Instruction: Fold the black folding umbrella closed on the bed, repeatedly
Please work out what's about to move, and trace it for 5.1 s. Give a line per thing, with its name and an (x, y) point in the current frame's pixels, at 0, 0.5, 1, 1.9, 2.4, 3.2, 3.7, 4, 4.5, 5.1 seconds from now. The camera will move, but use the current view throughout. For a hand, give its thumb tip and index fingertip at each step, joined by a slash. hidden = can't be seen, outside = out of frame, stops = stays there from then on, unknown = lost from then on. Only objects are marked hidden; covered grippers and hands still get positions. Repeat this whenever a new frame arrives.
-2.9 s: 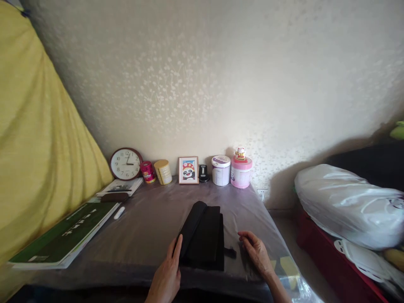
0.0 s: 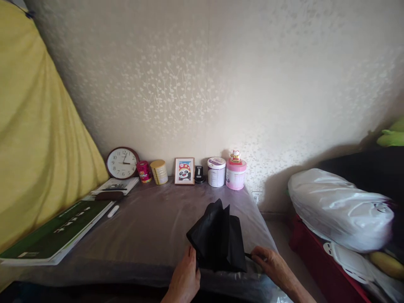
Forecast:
left hand: (196, 269)/(196, 241) (199, 273)/(199, 244) (196, 285)/(203, 246) (203, 273)/(214, 242) (202, 264)/(213, 242) (204, 281)/(209, 241) (203, 282)/(208, 242) (204, 283)/(208, 249) (203, 272)/(200, 248) (204, 273)/(210, 243)
right hand: (254, 253)/(254, 260) (222, 221)/(214, 213) (211, 210)/(208, 212) (205, 218)/(204, 220) (210, 223)/(206, 221) (242, 231)/(243, 231) (214, 215)/(213, 214) (208, 218)/(210, 213) (205, 220)/(203, 218) (201, 228)/(194, 228)

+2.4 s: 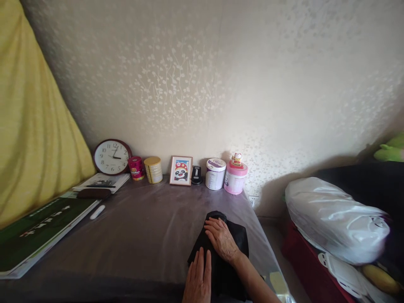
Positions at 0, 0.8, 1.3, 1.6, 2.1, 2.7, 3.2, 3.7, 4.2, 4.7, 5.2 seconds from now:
left hand: (196, 278)/(209, 253) (199, 300)/(206, 253) (197, 301)/(204, 252) (198, 300)/(204, 259) (197, 288)/(195, 259) (199, 290)/(207, 255) (196, 286)/(205, 253) (198, 290)/(201, 252) (200, 283)/(201, 250) stops
right hand: (208, 232)/(203, 229) (242, 243)/(243, 242) (215, 226)/(213, 222) (205, 227)/(207, 220) (202, 229)/(200, 225) (199, 239)/(191, 238) (203, 232)/(198, 233) (213, 213)/(211, 210) (246, 239)/(243, 239) (238, 232)/(235, 237) (214, 217)/(213, 216)

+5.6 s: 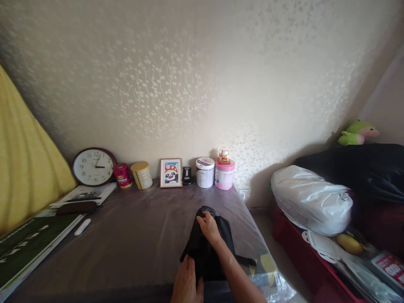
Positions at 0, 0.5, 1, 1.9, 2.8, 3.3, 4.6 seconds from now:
left hand: (195, 278)/(192, 257) (191, 274)/(188, 257) (191, 287)/(196, 249) (190, 281)/(191, 245) stops
right hand: (199, 217)/(200, 213) (194, 222)/(191, 220) (189, 236)/(182, 238) (212, 227)/(211, 219) (234, 228)/(231, 225) (228, 222)/(229, 227) (227, 216)/(228, 225)

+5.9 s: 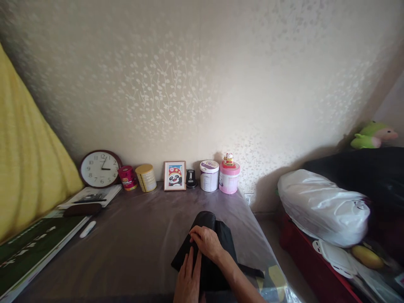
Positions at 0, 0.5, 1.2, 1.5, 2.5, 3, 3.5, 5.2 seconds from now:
left hand: (197, 294)/(200, 253) (192, 275)/(200, 252) (190, 286)/(189, 245) (188, 283)/(185, 245) (195, 297)/(194, 260) (191, 292)/(184, 262) (191, 300)/(196, 256) (176, 283)/(178, 266)
right hand: (193, 233)/(188, 236) (198, 218)/(194, 221) (235, 235)/(231, 231) (230, 227)/(227, 230) (200, 219)/(200, 217) (194, 224)/(191, 230) (190, 236)/(187, 242) unknown

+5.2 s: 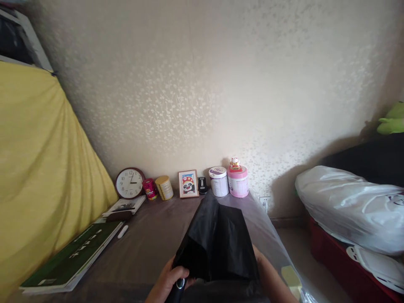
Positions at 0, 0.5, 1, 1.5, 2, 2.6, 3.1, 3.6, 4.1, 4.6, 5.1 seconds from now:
black folding umbrella: (212, 243) (214, 246) (218, 250) (221, 251) (216, 252) (217, 251) (217, 246) (218, 244) (219, 250) (218, 249) (216, 250)
left hand: (187, 270)/(189, 258) (200, 279)/(200, 252) (204, 288)/(199, 253) (204, 291)/(200, 254) (206, 292)/(203, 259) (209, 286)/(207, 257) (203, 273)/(210, 254) (202, 275)/(209, 252) (206, 298)/(205, 253) (205, 295)/(204, 254) (207, 297)/(204, 257)

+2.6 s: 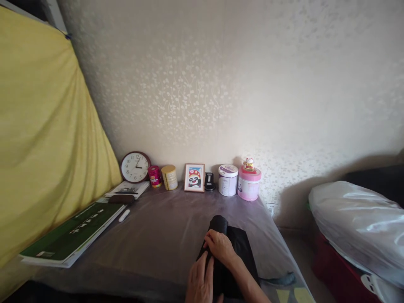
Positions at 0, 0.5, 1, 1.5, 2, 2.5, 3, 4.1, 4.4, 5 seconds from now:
black folding umbrella: (222, 256) (222, 250) (222, 247) (225, 256) (225, 255) (221, 254) (217, 258) (219, 256) stops
left hand: (211, 292)/(211, 259) (205, 276)/(213, 256) (204, 278)/(212, 254) outside/(210, 256) (207, 302)/(209, 257) outside/(207, 260) (207, 298)/(200, 268) (208, 299)/(206, 256) (207, 296)/(205, 255) (208, 292)/(205, 256)
right hand: (209, 236)/(205, 242) (209, 233)/(205, 238) (222, 218)/(216, 216) (249, 243)/(246, 247) (240, 239)/(238, 239) (213, 227)/(212, 225) (205, 234)/(203, 233) (206, 232)/(202, 234) (211, 216)/(208, 220) (244, 234)/(242, 234)

